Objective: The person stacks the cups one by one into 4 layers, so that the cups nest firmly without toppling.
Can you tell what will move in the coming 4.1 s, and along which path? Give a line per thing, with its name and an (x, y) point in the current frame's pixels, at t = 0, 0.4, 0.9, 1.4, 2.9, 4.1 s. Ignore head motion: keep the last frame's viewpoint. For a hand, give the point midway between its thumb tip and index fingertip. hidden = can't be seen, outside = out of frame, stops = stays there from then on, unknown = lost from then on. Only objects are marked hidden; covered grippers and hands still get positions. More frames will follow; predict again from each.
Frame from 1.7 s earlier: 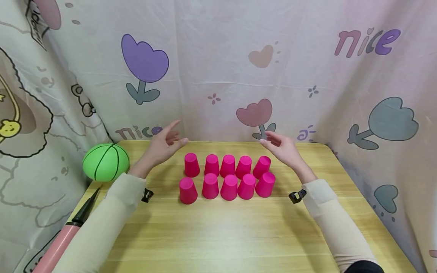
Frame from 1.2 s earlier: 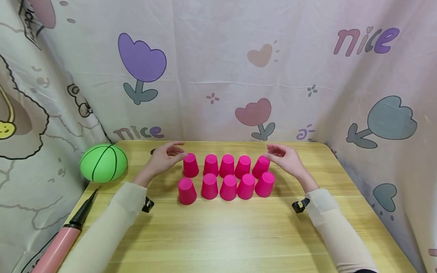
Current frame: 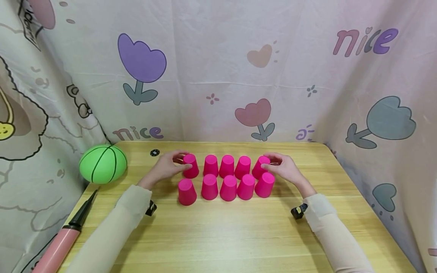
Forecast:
pink plastic cup: (190, 166) (189, 156) (197, 142) (199, 141) (203, 146) (203, 146)
pink plastic cup: (261, 167) (261, 167) (261, 167) (261, 167) (257, 149) (221, 144)
left hand: (185, 160) (184, 151) (190, 135) (194, 135) (188, 141) (181, 188)
right hand: (260, 161) (259, 162) (259, 162) (259, 162) (255, 143) (214, 139)

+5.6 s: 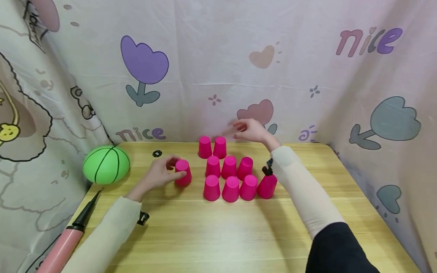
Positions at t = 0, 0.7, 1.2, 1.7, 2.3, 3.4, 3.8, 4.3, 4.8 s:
pink plastic cup: (183, 174) (188, 149) (189, 147) (191, 147) stops
pink plastic cup: (267, 187) (267, 187) (267, 187) (268, 186) (268, 186) (265, 157) (255, 151) (245, 147) (238, 148)
left hand: (179, 168) (184, 143) (183, 140) (185, 142) (185, 143) (179, 148) (190, 162) (204, 178) (209, 186)
right hand: (229, 132) (259, 150) (263, 167) (266, 178) (265, 182) (262, 152) (253, 146) (241, 142) (234, 143)

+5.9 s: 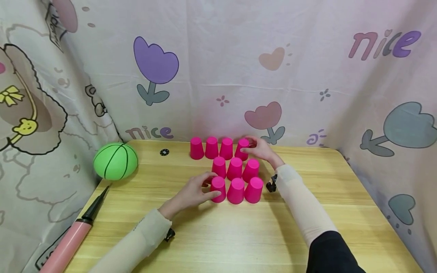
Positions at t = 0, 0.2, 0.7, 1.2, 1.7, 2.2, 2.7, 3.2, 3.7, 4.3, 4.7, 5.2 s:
pink plastic cup: (218, 189) (217, 188) (209, 170) (203, 143) (204, 134) stops
pink plastic cup: (254, 190) (254, 190) (254, 190) (254, 190) (254, 190) (254, 189) (254, 189) (253, 189) (256, 182) (251, 148) (242, 137) (240, 135)
left hand: (216, 188) (215, 186) (208, 166) (200, 138) (200, 129) (199, 127) (198, 125) (198, 125) (197, 125) (190, 130) (191, 142) (208, 165)
right hand: (239, 144) (241, 143) (247, 144) (257, 154) (257, 172) (254, 183) (252, 186) (250, 187) (254, 178) (249, 143) (239, 132) (236, 129)

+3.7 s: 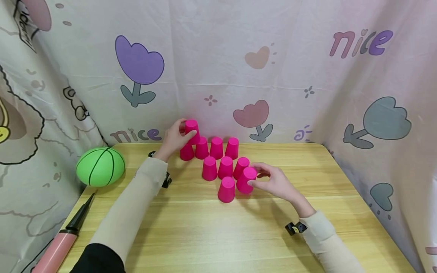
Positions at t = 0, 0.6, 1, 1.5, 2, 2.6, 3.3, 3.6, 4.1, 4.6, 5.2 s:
pink plastic cup: (247, 180) (241, 147) (231, 136) (229, 134) stops
pink plastic cup: (227, 190) (227, 190) (227, 190) (227, 190) (227, 190) (226, 190) (225, 183) (221, 166) (211, 135) (209, 129) (209, 131)
left hand: (185, 126) (179, 131) (180, 143) (198, 166) (214, 183) (223, 188) (223, 181) (218, 163) (208, 130) (205, 124) (204, 126)
right hand: (245, 177) (238, 142) (228, 131) (225, 128) (223, 128) (227, 127) (237, 148) (238, 156) (239, 163) stops

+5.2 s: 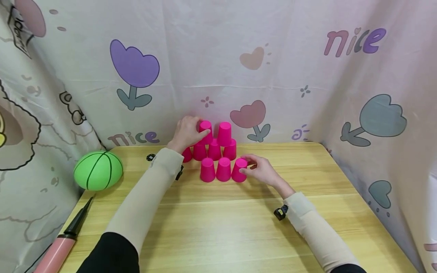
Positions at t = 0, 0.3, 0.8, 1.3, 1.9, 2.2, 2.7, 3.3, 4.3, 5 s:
pink plastic cup: (239, 170) (239, 170) (239, 170) (241, 165) (236, 140) (229, 129) (221, 120) (217, 115) stops
left hand: (201, 127) (201, 127) (201, 126) (193, 124) (188, 145) (193, 156) (200, 164) (203, 167) (203, 168) (200, 164)
right hand: (236, 165) (236, 165) (236, 165) (238, 160) (233, 134) (226, 122) (217, 113) (212, 108) (211, 108) (220, 109)

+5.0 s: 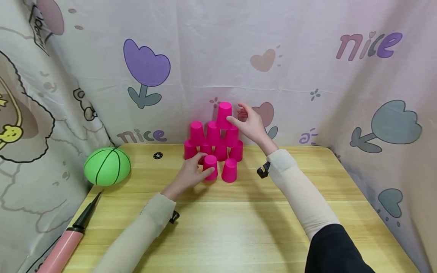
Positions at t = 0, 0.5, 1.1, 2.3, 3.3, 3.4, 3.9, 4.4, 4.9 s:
pink plastic cup: (210, 168) (203, 139) (204, 115) stops
pink plastic cup: (229, 171) (229, 171) (229, 171) (230, 170) (230, 171) (231, 171) (230, 168) (230, 149) (224, 103)
left hand: (207, 164) (200, 134) (201, 110) (198, 107) (183, 118) (182, 126) (182, 140) stops
right hand: (229, 110) (235, 129) (226, 156) (225, 166) (225, 166) (225, 166) (225, 163) (225, 143) (218, 94)

